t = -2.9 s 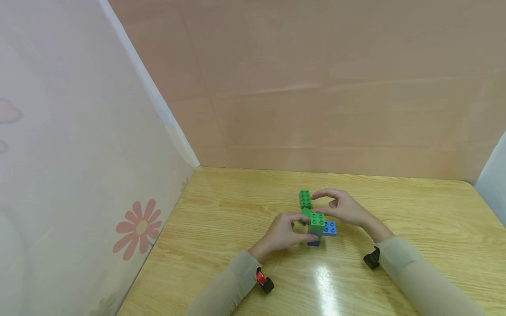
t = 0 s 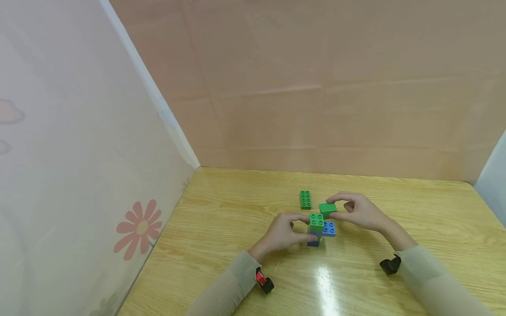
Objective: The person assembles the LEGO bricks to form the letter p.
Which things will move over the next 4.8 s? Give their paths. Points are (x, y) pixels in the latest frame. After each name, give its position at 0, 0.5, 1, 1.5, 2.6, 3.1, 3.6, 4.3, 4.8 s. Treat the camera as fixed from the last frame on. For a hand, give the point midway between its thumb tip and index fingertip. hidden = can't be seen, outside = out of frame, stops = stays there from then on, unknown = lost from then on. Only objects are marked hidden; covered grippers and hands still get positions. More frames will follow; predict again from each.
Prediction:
square green 2x2 brick: (327, 210) (341, 216) (345, 225) (343, 226) (338, 221) stops
right hand: (335, 212) (350, 217) (352, 227) (349, 228) (341, 226) stops

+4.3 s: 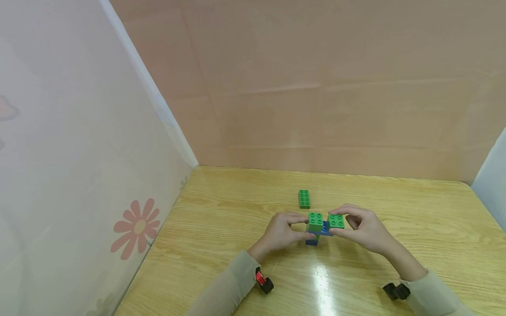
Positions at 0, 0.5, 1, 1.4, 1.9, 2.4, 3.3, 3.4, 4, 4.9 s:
long green 2x4 brick: (304, 199) (304, 199) (304, 199) (304, 199) (304, 199) (304, 199) (305, 200) (306, 200) (302, 201) (311, 186)
right hand: (337, 226) (338, 226) (347, 213) (342, 200) (327, 194) (317, 195) (309, 199) (309, 199) (310, 202) (320, 189)

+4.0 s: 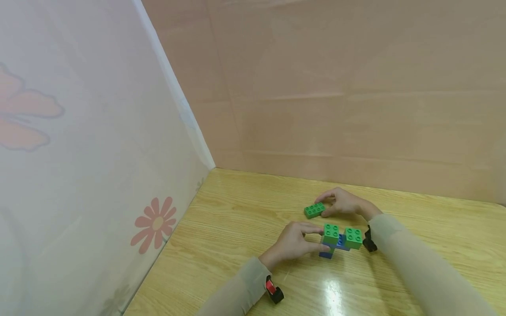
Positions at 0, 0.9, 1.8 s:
long green 2x4 brick: (315, 210) (325, 195) (343, 199)
right hand: (324, 212) (335, 199) (355, 203)

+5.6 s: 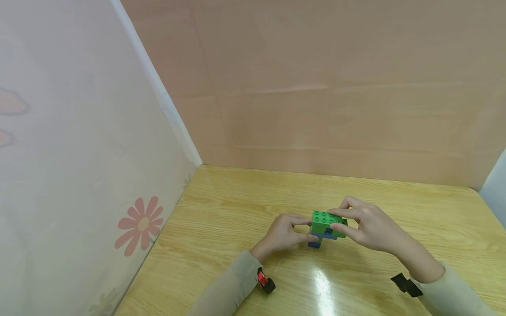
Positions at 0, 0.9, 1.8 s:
square green 2x2 brick: (341, 233) (339, 232) (339, 215)
long green 2x4 brick: (327, 219) (327, 219) (328, 201)
right hand: (336, 225) (346, 228) (351, 216)

